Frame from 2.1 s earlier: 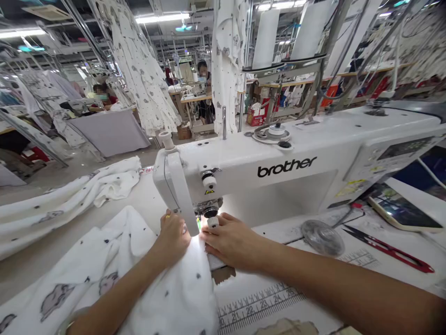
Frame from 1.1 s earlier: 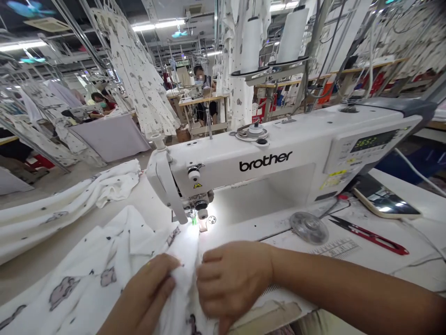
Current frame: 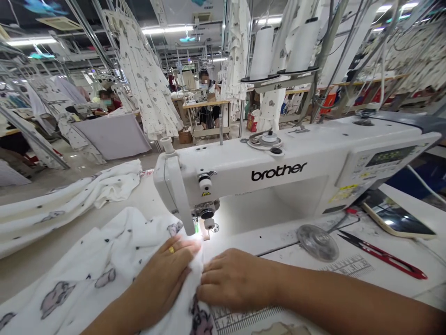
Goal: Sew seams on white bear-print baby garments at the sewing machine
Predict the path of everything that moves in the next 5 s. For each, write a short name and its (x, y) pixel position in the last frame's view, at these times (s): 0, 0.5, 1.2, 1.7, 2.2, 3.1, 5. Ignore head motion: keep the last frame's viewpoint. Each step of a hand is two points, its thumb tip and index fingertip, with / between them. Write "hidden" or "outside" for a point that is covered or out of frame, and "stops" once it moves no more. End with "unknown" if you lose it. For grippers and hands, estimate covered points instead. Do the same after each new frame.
white bear-print garment: (108, 262) (112, 255) (111, 254) (113, 254) (112, 251) (117, 249) (91, 292)
left hand: (185, 265)/(202, 252) (189, 303)/(199, 262) (184, 252)/(182, 246) (184, 257)/(188, 264) (189, 263)/(200, 261) (184, 260)/(200, 256) (182, 308)/(186, 268)
right hand: (206, 295)/(211, 298) (213, 330)/(208, 316) (201, 266)/(193, 260) (207, 293)/(205, 286) (205, 279)/(218, 273) (208, 278)/(218, 275) outside

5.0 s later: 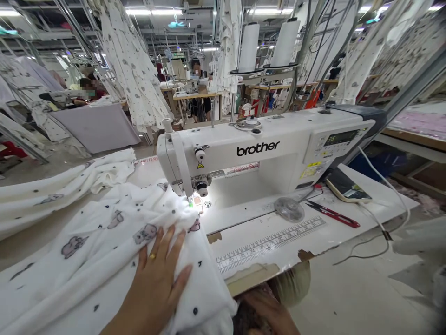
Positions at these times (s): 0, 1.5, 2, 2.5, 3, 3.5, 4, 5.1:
white bear-print garment: (105, 251) (82, 285) (87, 285) (93, 272) (97, 243) (111, 231) (117, 219) (115, 220)
right hand: outside/(238, 296) outside outside (205, 324)/(203, 319) (220, 313)/(225, 320) (215, 298)/(206, 301) (213, 275)/(206, 278) (205, 251)/(212, 255)

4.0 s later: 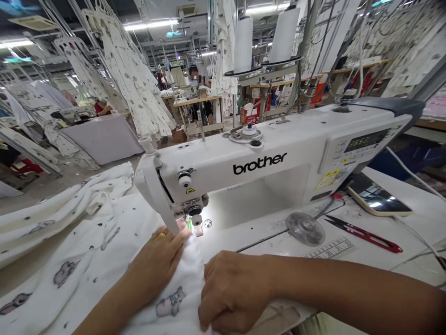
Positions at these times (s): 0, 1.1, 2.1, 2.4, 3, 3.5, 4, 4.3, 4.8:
white bear-print garment: (98, 256) (96, 258) (95, 257) (96, 255) (93, 259) (86, 272) (77, 277) (87, 271) (98, 260)
left hand: (181, 245)/(192, 231) (170, 257)/(160, 268) (168, 241)/(186, 230) (167, 235)/(177, 240) (172, 239)/(186, 229) (188, 270)/(193, 248) (169, 249)/(169, 269) (179, 239)/(170, 258) (180, 251)/(178, 256)
right hand: (213, 325)/(205, 330) (203, 293)/(212, 297) (201, 270)/(209, 278) (201, 259)/(207, 269) (199, 245)/(202, 256) (200, 245)/(198, 243) (194, 249)/(191, 248) (203, 254)/(199, 255) (214, 332)/(224, 320)

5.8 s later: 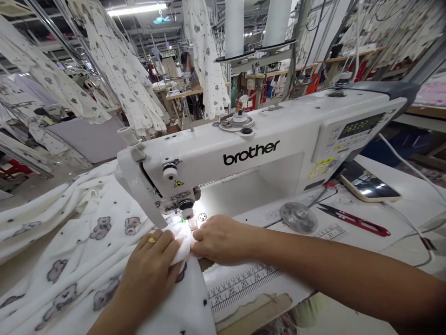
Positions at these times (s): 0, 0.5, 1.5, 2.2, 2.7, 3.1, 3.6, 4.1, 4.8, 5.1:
white bear-print garment: (91, 258) (89, 258) (85, 259) (87, 258) (83, 261) (81, 259) (83, 257) (75, 261) (85, 258) (84, 258)
left hand: (175, 249)/(182, 247) (172, 255)/(192, 246) (169, 233)/(181, 228) (171, 248)/(186, 242) (166, 246)/(188, 234) (170, 241)/(184, 230) (156, 264)/(165, 250) (141, 250)/(149, 243) (172, 252)/(184, 247) (170, 249)/(189, 240)
right hand: (198, 253)/(204, 251) (198, 255)/(207, 253) (192, 240)/(193, 235) (192, 242)/(198, 240) (191, 245)/(189, 232) (191, 248)/(191, 239) (197, 275)/(201, 271) (199, 275)/(203, 272) (202, 272)/(209, 270) (201, 273)/(210, 270)

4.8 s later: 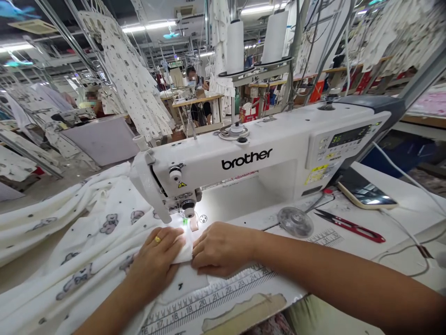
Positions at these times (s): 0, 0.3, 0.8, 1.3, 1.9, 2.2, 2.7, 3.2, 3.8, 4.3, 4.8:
left hand: (174, 250)/(185, 246) (172, 247)/(190, 239) (177, 247)/(188, 247) (176, 247)/(187, 247) (174, 246)/(188, 238) (178, 247)/(186, 251) (185, 249)/(191, 250) (183, 249)/(190, 252) (177, 246)/(192, 240) (176, 240)/(190, 234) (169, 235)/(184, 226)
right hand: (201, 270)/(208, 268) (200, 271)/(209, 269) (197, 279)/(207, 270) (198, 280)/(202, 271) (195, 257)/(193, 251) (197, 259)/(196, 256) (199, 265)/(202, 257) (200, 268)/(201, 258) (194, 251)/(191, 238) (192, 245)/(193, 238) (193, 245)/(190, 224)

